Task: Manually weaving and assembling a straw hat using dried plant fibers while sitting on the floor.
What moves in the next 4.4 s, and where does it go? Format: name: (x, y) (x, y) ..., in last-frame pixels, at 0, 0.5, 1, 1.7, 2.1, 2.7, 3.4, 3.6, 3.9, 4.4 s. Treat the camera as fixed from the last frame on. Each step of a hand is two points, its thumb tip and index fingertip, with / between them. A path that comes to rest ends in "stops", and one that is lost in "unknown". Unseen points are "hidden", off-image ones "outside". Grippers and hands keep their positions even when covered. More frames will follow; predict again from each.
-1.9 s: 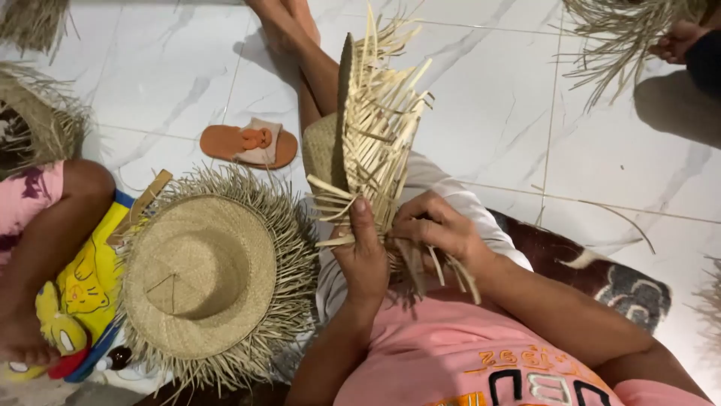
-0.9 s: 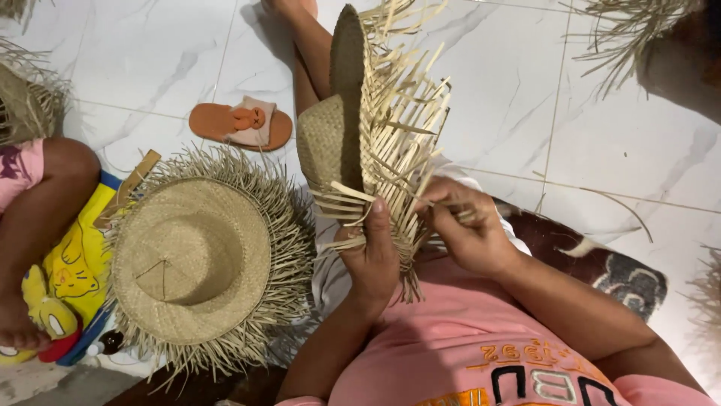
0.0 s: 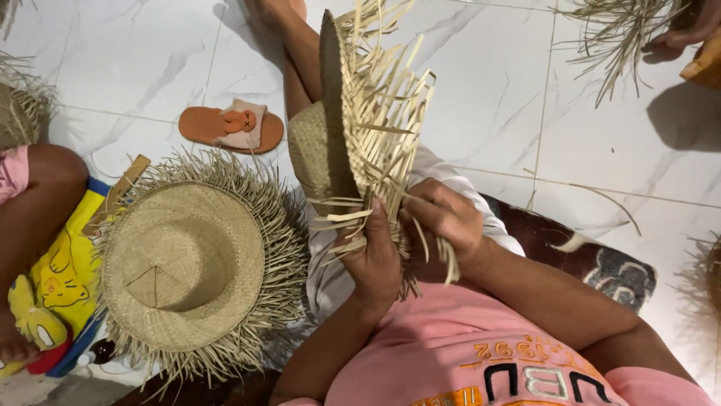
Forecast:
partly woven straw hat: (348, 138) (356, 135) (358, 134) (365, 146) (347, 150) (343, 127) (345, 123) (343, 127) (346, 128) (358, 132)
left hand: (376, 207)/(382, 200) (372, 205)/(389, 231) (373, 212)/(369, 194) (398, 209)/(405, 203) (402, 238)/(392, 211) (336, 191)/(371, 231) (353, 201)/(356, 177) (353, 193)/(374, 209) (360, 198)/(376, 222) (371, 207)/(388, 215)
right hand: (399, 213)/(400, 207) (415, 187)/(418, 174) (404, 231)/(401, 219) (427, 188)/(423, 189) (414, 199)/(419, 200) (397, 209)/(385, 209) (380, 239)/(372, 228) (377, 240)/(368, 235) (378, 246)/(374, 226) (414, 189)/(409, 188)

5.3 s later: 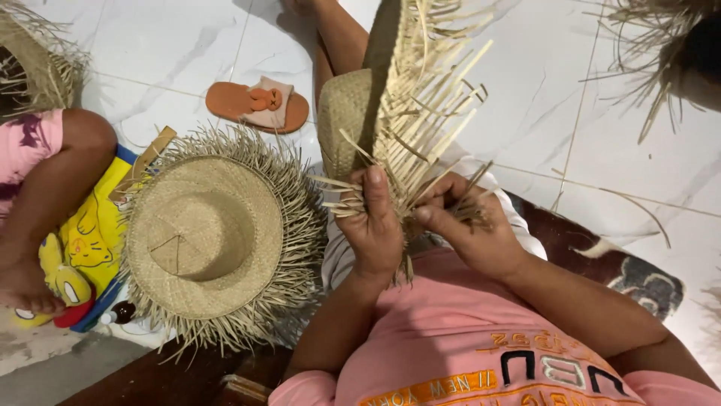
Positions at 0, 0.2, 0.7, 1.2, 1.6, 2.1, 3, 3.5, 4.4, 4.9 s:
partly woven straw hat: (380, 111) (383, 109) (394, 113) (392, 124) (393, 122) (402, 122) (403, 65) (397, 104) (394, 109) (397, 111)
left hand: (372, 166)/(388, 196) (377, 165)/(391, 191) (391, 176)/(410, 201) (401, 178)/(413, 206) (395, 173)/(411, 198) (408, 180)/(425, 208) (395, 194)/(402, 187) (401, 179)/(406, 179) (386, 169)/(401, 195) (388, 176)/(403, 188)
right hand: (415, 216)/(420, 201) (413, 219)/(415, 208) (428, 204)/(431, 195) (451, 174)/(444, 177) (438, 214)/(435, 201) (444, 216)/(437, 200) (442, 188)/(441, 184) (429, 197)/(426, 200) (414, 211)/(412, 205) (418, 201)/(415, 195)

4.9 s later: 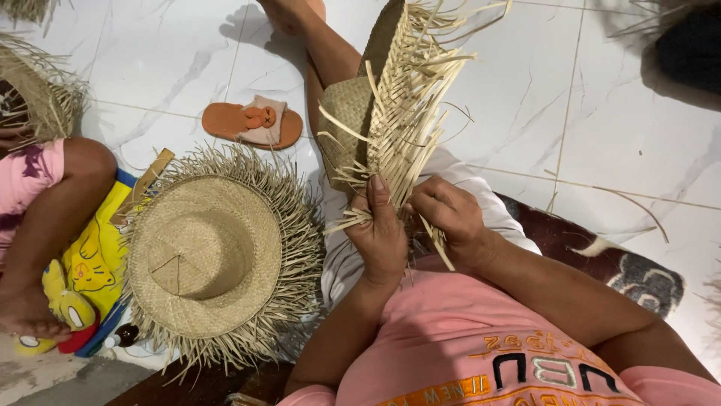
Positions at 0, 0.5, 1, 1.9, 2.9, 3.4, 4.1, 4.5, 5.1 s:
partly woven straw hat: (379, 118) (381, 114) (387, 120) (384, 116) (385, 124) (388, 122) (382, 126) (376, 130) (359, 98)
left hand: (374, 184)/(390, 194) (378, 178)/(389, 192) (383, 179)/(400, 199) (386, 178)/(397, 190) (399, 180)/(413, 194) (398, 181)/(411, 207) (398, 179)/(417, 197) (409, 192)/(410, 187) (390, 197)/(380, 183)
right hand: (404, 208)/(401, 202) (419, 201)/(412, 200) (411, 206)/(415, 203) (425, 204)/(418, 200) (436, 177)/(433, 179) (417, 210)/(425, 205) (427, 202)/(426, 194) (445, 165)/(445, 170) (434, 200)/(431, 202)

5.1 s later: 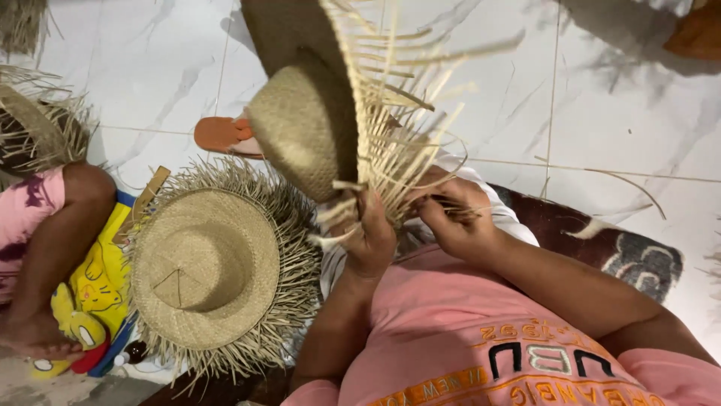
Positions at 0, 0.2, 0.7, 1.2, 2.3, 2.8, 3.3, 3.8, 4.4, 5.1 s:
partly woven straw hat: (336, 107) (352, 122) (347, 125) (347, 125) (349, 131) (349, 127) (352, 129) (353, 130) (357, 135) (356, 136)
left hand: (377, 199)/(366, 187) (360, 182)/(365, 166) (359, 181)/(376, 176) (360, 187)/(364, 173) (380, 192)/(384, 181) (370, 187)/(385, 213) (389, 189)/(397, 190) (374, 190)/(396, 213) (374, 187)/(394, 197) (377, 184)/(393, 181)
right hand: (416, 199)/(412, 202) (411, 198)/(403, 202) (409, 194)/(399, 201) (409, 204)/(398, 207) (426, 191)/(400, 196) (414, 199)/(407, 204) (410, 198)/(408, 196) (420, 183)/(418, 185) (403, 228)/(402, 220) (417, 189)/(412, 179)

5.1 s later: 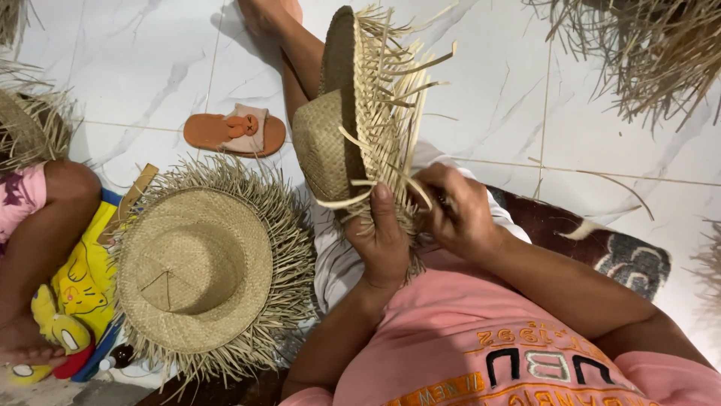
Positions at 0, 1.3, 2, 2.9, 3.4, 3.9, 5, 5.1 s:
partly woven straw hat: (356, 131) (344, 144) (343, 132) (352, 126) (354, 124) (357, 127) (362, 126) (364, 126)
left hand: (377, 181)/(393, 178) (352, 177)/(364, 171) (349, 174)/(376, 186) (368, 180)/(381, 177) (365, 180)/(387, 195) (373, 185)/(390, 200) (376, 179)/(395, 198) (379, 181)/(396, 196)
right hand: (418, 186)/(413, 176) (413, 208)/(402, 210) (397, 226)/(386, 220) (413, 203)/(409, 209) (415, 235)/(397, 216) (407, 198)/(413, 195) (400, 218)/(400, 213) (403, 215)/(403, 210)

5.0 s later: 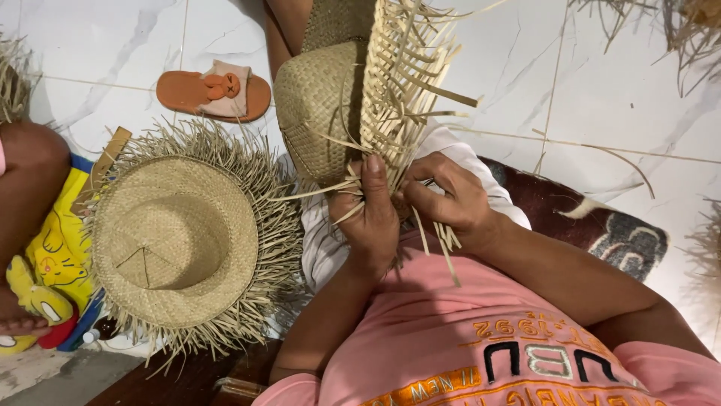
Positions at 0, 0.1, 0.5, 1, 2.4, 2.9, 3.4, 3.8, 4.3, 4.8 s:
left hand: (370, 156)/(391, 177) (373, 158)/(392, 174) (376, 165)/(393, 183) (367, 156)/(390, 176) (383, 143)/(385, 139) (347, 142)/(373, 163) (350, 139)/(373, 167) (354, 144)/(380, 168) (373, 174)/(376, 161) (354, 161)/(369, 178)
right hand: (397, 199)/(397, 193) (400, 196)/(400, 190) (413, 174)/(409, 166) (402, 191)/(402, 189) (394, 193)/(398, 193) (401, 177)/(397, 175) (389, 188)/(386, 186) (391, 191)/(387, 189) (396, 197)/(388, 185) (386, 197)/(382, 191)

